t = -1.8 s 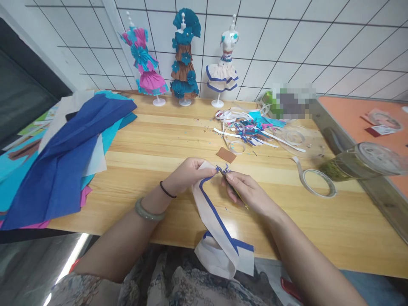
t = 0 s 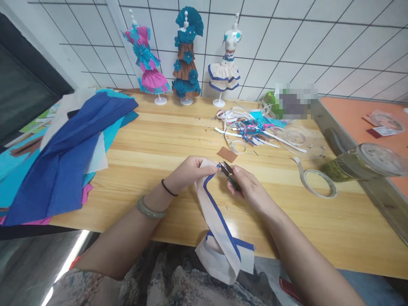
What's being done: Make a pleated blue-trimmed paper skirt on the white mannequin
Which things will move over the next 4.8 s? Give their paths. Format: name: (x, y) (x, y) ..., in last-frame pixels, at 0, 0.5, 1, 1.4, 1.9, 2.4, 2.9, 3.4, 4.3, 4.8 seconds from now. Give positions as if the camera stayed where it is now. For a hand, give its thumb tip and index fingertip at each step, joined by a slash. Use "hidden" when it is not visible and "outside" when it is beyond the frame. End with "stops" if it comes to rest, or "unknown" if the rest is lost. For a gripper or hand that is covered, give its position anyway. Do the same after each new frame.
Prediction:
cream paper strip with blue trim: (221, 231) (221, 233) (222, 234) (222, 234) (222, 221) (209, 195) (196, 197) (185, 199) (191, 212) (191, 212)
black and yellow thread snips: (231, 177) (227, 172) (227, 172) (227, 173) (239, 169) (224, 179) (244, 171) (238, 163) (236, 178) (243, 173)
thin blue and cream paper offcut: hidden hidden hidden hidden (230, 164) (212, 177) (234, 164) (224, 162) (216, 155) (224, 124)
left hand: (221, 171)/(215, 174) (221, 175)/(211, 179) (221, 175)/(215, 179) (222, 175)/(215, 180) (209, 155)/(208, 152) (168, 126)/(164, 123) unknown
right hand: (232, 166)/(226, 179) (227, 173)/(223, 178) (226, 173)/(226, 183) (227, 173)/(228, 182) (241, 160)/(229, 168) (215, 190)/(211, 180) (237, 162)/(232, 175) (229, 169)/(240, 151) (236, 163)/(226, 175) (241, 158)/(231, 163)

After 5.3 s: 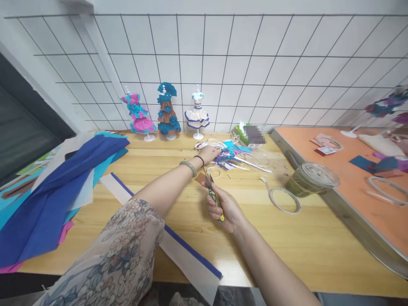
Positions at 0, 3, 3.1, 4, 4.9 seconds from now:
cream paper strip with blue trim: (171, 243) (188, 201) (189, 203) (195, 190) (162, 187)
black and yellow thread snips: (214, 196) (216, 186) (219, 186) (251, 192) (238, 189)
left hand: (222, 152)/(221, 155) (193, 198)/(193, 185) (196, 198)/(197, 185) (183, 187)/(181, 190) (116, 182)/(120, 181)

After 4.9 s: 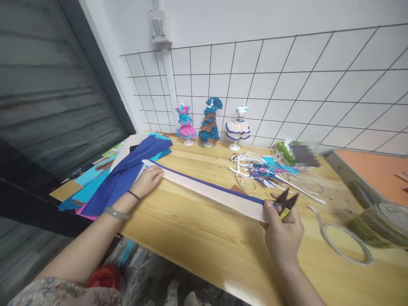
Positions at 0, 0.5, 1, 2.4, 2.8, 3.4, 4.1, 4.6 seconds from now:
cream paper strip with blue trim: (201, 188) (185, 198) (185, 199) (200, 172) (215, 187) stops
black and yellow thread snips: (284, 208) (253, 201) (258, 202) (249, 201) (238, 203) (232, 203) stops
left hand: (163, 175)/(165, 174) (142, 189)/(143, 188) (183, 206)/(189, 222) (211, 181)/(210, 160) (228, 198)/(228, 191) (227, 196)/(225, 189) stops
right hand: (265, 200)/(269, 196) (238, 202)/(244, 196) (242, 202)/(247, 194) (252, 194)/(240, 196) (238, 203)/(231, 199) (231, 206)/(226, 203) stops

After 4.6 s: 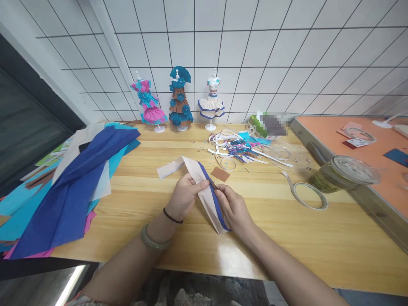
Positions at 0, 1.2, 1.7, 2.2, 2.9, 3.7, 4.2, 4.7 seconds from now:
cream paper strip with blue trim: (198, 175) (199, 175) (201, 177) (201, 176) (200, 174) (198, 171) (189, 165) (185, 164)
black and yellow thread snips: (217, 189) (217, 188) (216, 185) (216, 186) (213, 186) (211, 185) (217, 180) (206, 172)
left hand: (212, 182)/(207, 175) (212, 182)/(210, 177) (212, 181)/(213, 179) (212, 180)/(212, 180) (212, 178)/(212, 179) (208, 176)/(210, 179) (198, 166)/(199, 165) (193, 166)/(192, 158)
right hand: (216, 191)/(211, 191) (218, 190)/(212, 191) (217, 189)/(211, 189) (216, 189)/(209, 190) (216, 189)/(208, 190) (213, 187)/(206, 189) (219, 181)/(211, 182) (205, 176)/(201, 174)

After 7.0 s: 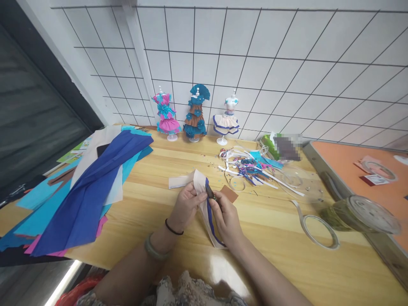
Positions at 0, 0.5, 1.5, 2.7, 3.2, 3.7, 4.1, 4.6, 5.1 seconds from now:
black and yellow thread snips: (212, 196) (214, 196) (212, 197) (242, 187) (272, 229) (286, 243) stops
left hand: (207, 194)/(206, 183) (208, 193)/(209, 187) (207, 194)/(210, 190) (207, 193)/(206, 190) (208, 199)/(209, 191) (209, 182)/(209, 173) (212, 174)/(210, 168) (195, 152)/(194, 150) (189, 149)/(188, 148)
right hand: (211, 201)/(207, 193) (212, 201)/(209, 193) (211, 203)/(207, 195) (239, 187)/(236, 182) (269, 231)/(269, 223) (222, 243)/(218, 236) (226, 238)/(233, 246) (226, 247)/(222, 247) (214, 259)/(205, 245)

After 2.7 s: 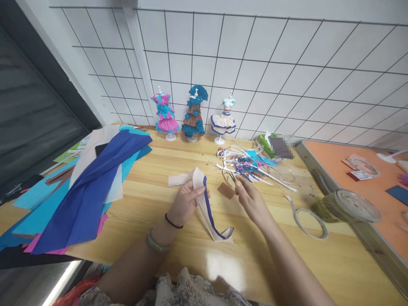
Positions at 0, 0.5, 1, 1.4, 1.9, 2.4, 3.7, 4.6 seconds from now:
cream paper strip with blue trim: (200, 185) (202, 189) (204, 188) (208, 187) (200, 182) (194, 182) (166, 211) (204, 228)
black and yellow thread snips: (239, 183) (268, 222) (280, 232) (280, 232) (280, 232) (280, 232) (272, 222) (270, 217)
left hand: (206, 188)/(205, 186) (208, 193)/(209, 186) (209, 177)/(208, 170) (211, 170)/(209, 165) (195, 150)/(194, 148) (189, 148)/(187, 146) (234, 214)/(231, 215) (257, 211)/(250, 212)
right hand: (237, 182)/(234, 178) (265, 224)/(264, 217) (221, 235)/(217, 229) (224, 230)/(231, 238) (225, 238)/(221, 239) (214, 249)/(205, 238) (268, 215)/(261, 210) (270, 218)/(252, 210)

